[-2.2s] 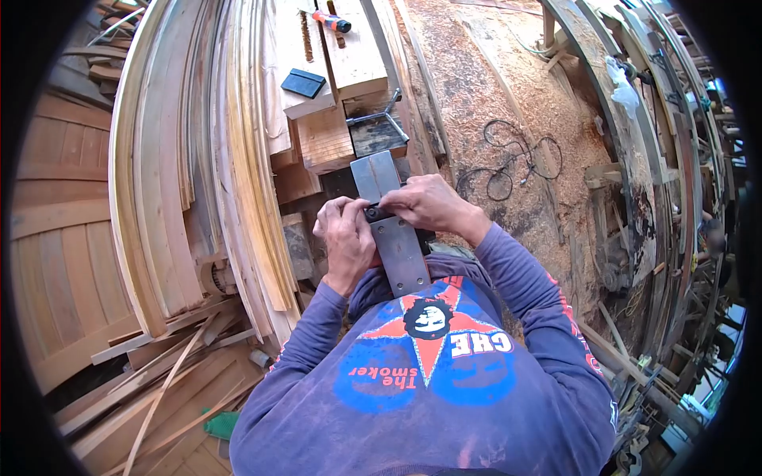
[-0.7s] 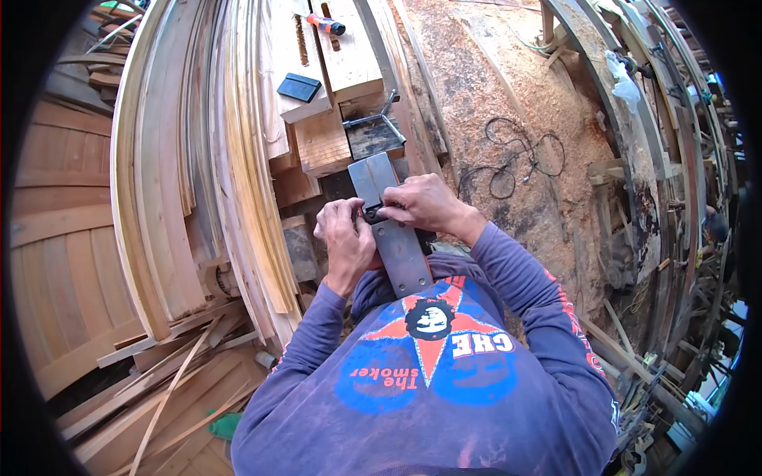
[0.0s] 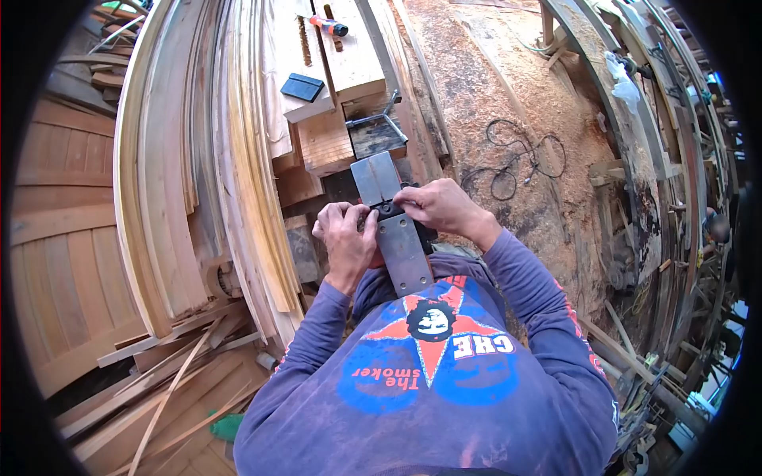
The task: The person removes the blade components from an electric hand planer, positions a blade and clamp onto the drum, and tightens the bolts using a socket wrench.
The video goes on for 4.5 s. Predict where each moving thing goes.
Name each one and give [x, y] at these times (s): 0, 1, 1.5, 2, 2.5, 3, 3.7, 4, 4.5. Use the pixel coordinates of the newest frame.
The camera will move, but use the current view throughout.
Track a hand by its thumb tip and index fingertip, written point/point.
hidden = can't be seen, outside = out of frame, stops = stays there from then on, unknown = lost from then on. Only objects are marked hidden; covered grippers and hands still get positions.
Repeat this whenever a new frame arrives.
Y-shaped metal socket wrench: [386, 114] [386, 114] [386, 114] [386, 114] [388, 114] [430, 141] [419, 230] [406, 216] [396, 204]
left hand: [367, 217]/[368, 208] [381, 215]/[383, 206] [380, 215]/[381, 205] [367, 215]/[362, 207] [360, 216]/[360, 203] [374, 231]/[373, 206] [375, 232]/[343, 210] [381, 230]/[345, 211] [392, 231]/[350, 217]
right hand: [403, 207]/[399, 199] [396, 207]/[398, 198] [399, 209]/[401, 200] [397, 198]/[403, 194] [388, 109]/[404, 102] [427, 145]/[426, 142] [422, 229]/[406, 212] [412, 217]/[387, 209] [409, 209]/[397, 201]

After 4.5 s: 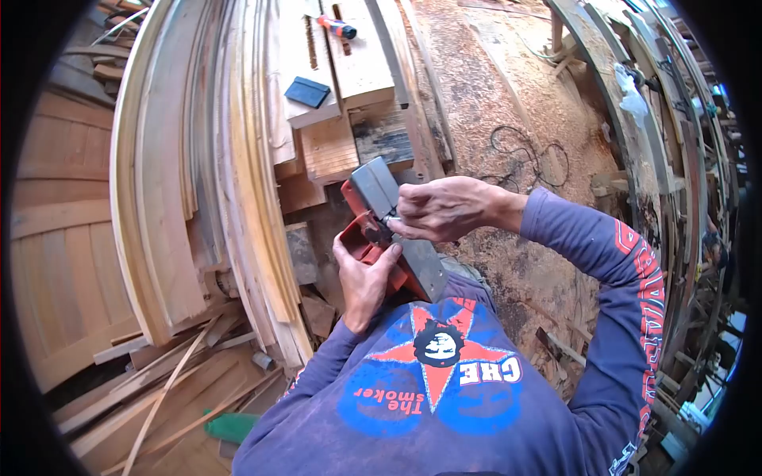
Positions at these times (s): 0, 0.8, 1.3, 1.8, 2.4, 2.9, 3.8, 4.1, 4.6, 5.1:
red electric hand planer: [391, 230] [397, 236] [391, 231] [399, 225] [385, 223] [379, 225] [377, 228] [371, 224] [384, 227] [384, 223]
Y-shaped metal socket wrench: [402, 221] [425, 237] [408, 227] [423, 237] [404, 235] [390, 234] [400, 227] [399, 225] [398, 224] [420, 233]
left hand: [397, 247]/[354, 230] [382, 230]/[355, 219] [387, 236]/[353, 222] [432, 251]/[416, 211] [452, 230]/[457, 223] [440, 249]/[432, 244] [457, 261]/[459, 226] [446, 274]/[430, 230] [388, 242]/[347, 206] [383, 234]/[350, 208]
right hand: [416, 228]/[404, 219] [415, 235]/[412, 227] [401, 237]/[399, 223] [406, 243]/[408, 240] [410, 269]/[401, 249] [405, 291]/[391, 272] [422, 240]/[409, 224] [422, 236]/[415, 220] [413, 234]/[417, 223] [405, 224]/[406, 239]

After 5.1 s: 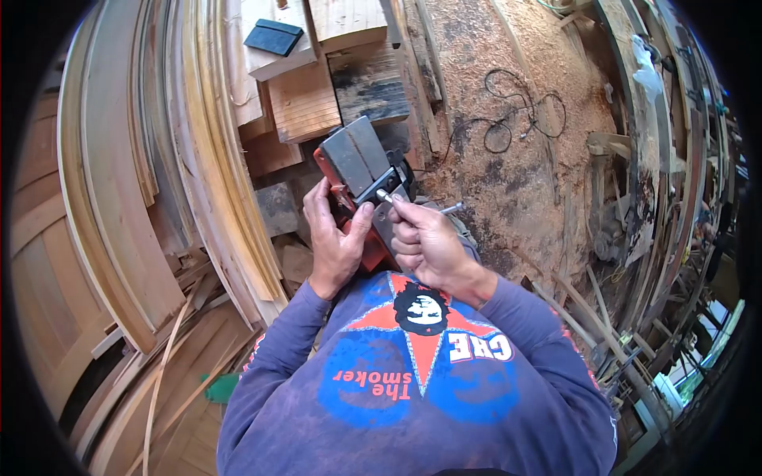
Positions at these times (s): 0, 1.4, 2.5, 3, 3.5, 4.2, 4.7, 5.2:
Y-shaped metal socket wrench: [417, 211] [419, 192] [424, 209] [413, 221] [417, 208] [417, 211] [397, 196] [393, 193]
right hand: [399, 198]/[399, 217] [425, 191]/[433, 186] [401, 190]/[403, 210] [395, 216]/[412, 207] [409, 202]/[415, 192] [410, 201]/[421, 192] [410, 197]/[418, 187] [407, 199]/[414, 188]

